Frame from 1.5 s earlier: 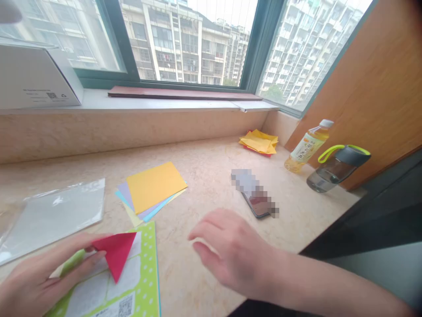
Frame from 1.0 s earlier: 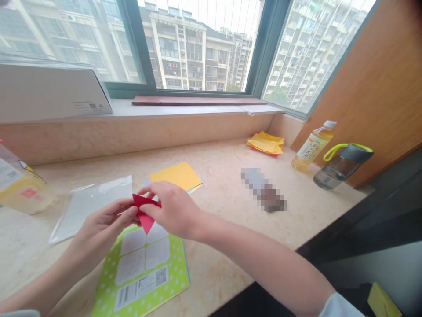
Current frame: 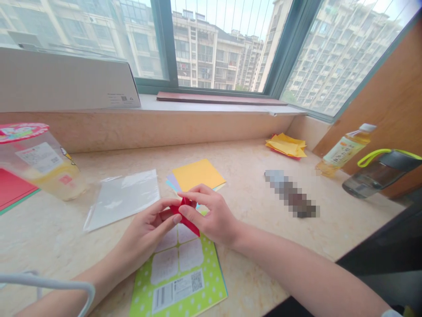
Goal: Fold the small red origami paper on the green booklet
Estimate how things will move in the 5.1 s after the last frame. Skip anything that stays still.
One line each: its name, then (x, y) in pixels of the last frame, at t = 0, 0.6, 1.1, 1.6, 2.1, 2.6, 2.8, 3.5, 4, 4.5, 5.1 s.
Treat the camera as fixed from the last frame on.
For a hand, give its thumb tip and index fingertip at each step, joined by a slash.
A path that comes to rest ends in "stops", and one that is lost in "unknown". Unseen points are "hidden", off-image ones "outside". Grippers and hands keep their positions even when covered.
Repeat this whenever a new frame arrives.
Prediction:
small red origami paper: (187, 217) (180, 221) (181, 220) (184, 220) (181, 222) (182, 222) (184, 224) (184, 230) (189, 228) (189, 235) (191, 238)
green polka-dot booklet: (179, 267) (179, 267) (179, 267) (179, 267) (179, 267) (179, 267) (179, 267) (179, 267) (177, 258) (175, 260) (172, 264)
left hand: (183, 215)/(185, 207) (183, 223)/(187, 210) (186, 229)/(188, 214) (187, 230)/(188, 216) (188, 233)/(190, 218) (180, 224)/(187, 212) (180, 221)/(185, 210) (167, 212)/(170, 196) (142, 247)/(152, 245) (141, 265)/(153, 255) (141, 268)/(153, 256)
right hand: (179, 210)/(174, 199) (185, 208)/(177, 199) (193, 212)/(181, 204) (197, 215)/(185, 207) (189, 217)/(183, 212) (189, 209)/(185, 204) (187, 211)/(184, 204) (189, 216)/(182, 216) (192, 217)/(190, 218) (193, 223)/(194, 224) (192, 227)/(189, 228)

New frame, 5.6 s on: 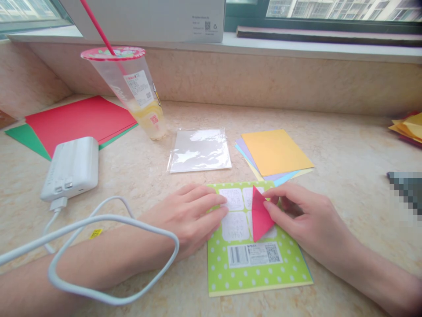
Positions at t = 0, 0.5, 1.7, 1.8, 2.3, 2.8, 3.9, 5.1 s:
small red origami paper: (260, 216) (262, 217) (268, 225) (268, 225) (269, 226) (268, 226) (268, 226) (260, 224)
green polka-dot booklet: (254, 234) (254, 234) (265, 262) (264, 263) (265, 264) (265, 264) (265, 264) (248, 241)
left hand: (218, 220)/(229, 213) (240, 309)/(248, 300) outside outside outside outside outside unknown
right hand: (268, 203)/(263, 202) (269, 204)/(264, 206) (264, 205)/(258, 208) (264, 206)/(257, 208) (264, 206)/(257, 208) (264, 206)/(257, 207) (264, 206)/(256, 206) (261, 220)/(254, 210)

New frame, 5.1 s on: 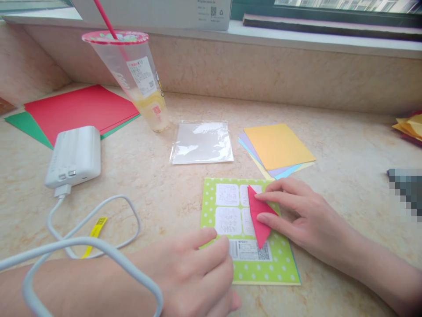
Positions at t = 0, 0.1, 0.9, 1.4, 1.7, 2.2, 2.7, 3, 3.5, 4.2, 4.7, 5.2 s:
right hand: (261, 211)/(254, 202) (260, 218)/(254, 203) (259, 218)/(248, 207) (264, 212)/(247, 209) (265, 213)/(253, 215) (269, 216)/(260, 221) (267, 220)/(257, 222) (270, 222)/(256, 222) (271, 222)/(257, 222) (264, 207)/(259, 210) (262, 207)/(254, 210) (262, 207)/(252, 203)

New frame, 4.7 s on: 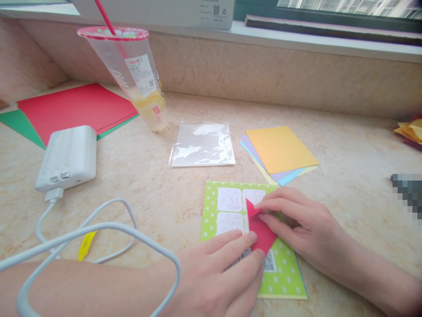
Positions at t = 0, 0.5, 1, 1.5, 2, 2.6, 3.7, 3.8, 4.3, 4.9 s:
small red origami paper: (261, 229) (260, 229) (260, 234) (264, 238) (260, 235) (260, 237) (259, 239) (259, 239) (262, 240) (264, 243)
left hand: outside/(270, 279) outside/(272, 282) outside/(269, 276) outside/(272, 271) outside/(268, 270) outside/(269, 271) outside/(270, 278) outside/(271, 278) outside/(269, 276) (256, 316)/(264, 279)
right hand: (266, 213)/(257, 216) (265, 213)/(255, 209) (267, 230)/(251, 223) (282, 244)/(265, 243) (269, 239)/(270, 238) (269, 230)/(266, 244) (265, 232)/(261, 242) (265, 232)/(259, 241) (271, 235)/(267, 251) (267, 242)/(270, 257)

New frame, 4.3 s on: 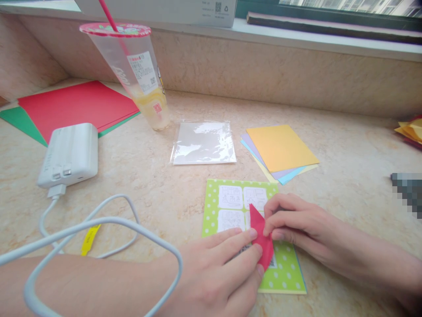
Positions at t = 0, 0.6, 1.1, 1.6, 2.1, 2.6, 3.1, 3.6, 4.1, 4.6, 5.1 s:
small red origami paper: (262, 237) (265, 240) (268, 242) (266, 242) (265, 242) (264, 244) stops
left hand: (259, 316)/(270, 272) (257, 310)/(264, 275) (257, 315)/(263, 280) (260, 314)/(270, 276) outside/(278, 286) outside/(276, 287) (255, 316)/(276, 291) outside/(273, 290) outside/(275, 292) outside/(267, 289) outside/(266, 286)
right hand: (271, 232)/(268, 248) (268, 239)/(270, 253) (281, 260)/(282, 266) (274, 247)/(268, 253) (272, 241)/(266, 245) (268, 234)/(257, 233) (271, 235)/(263, 243) (269, 235)/(262, 246) (264, 249)/(258, 248) (267, 247)/(257, 244) (274, 261)/(262, 250)

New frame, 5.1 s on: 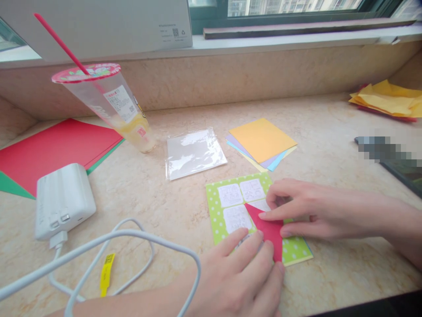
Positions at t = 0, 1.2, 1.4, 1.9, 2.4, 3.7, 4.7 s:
left hand: (286, 298)/(280, 264) (274, 288)/(283, 268) (272, 285)/(282, 267) (273, 288)/(282, 268) (272, 286)/(280, 260) (262, 263)/(277, 248) (263, 259)/(279, 249)
right hand: (281, 239)/(269, 234) (280, 234)/(264, 230) (282, 236)/(266, 232) (281, 234)/(265, 230) (280, 234)/(266, 231) (280, 233)/(268, 240) (282, 230)/(273, 242)

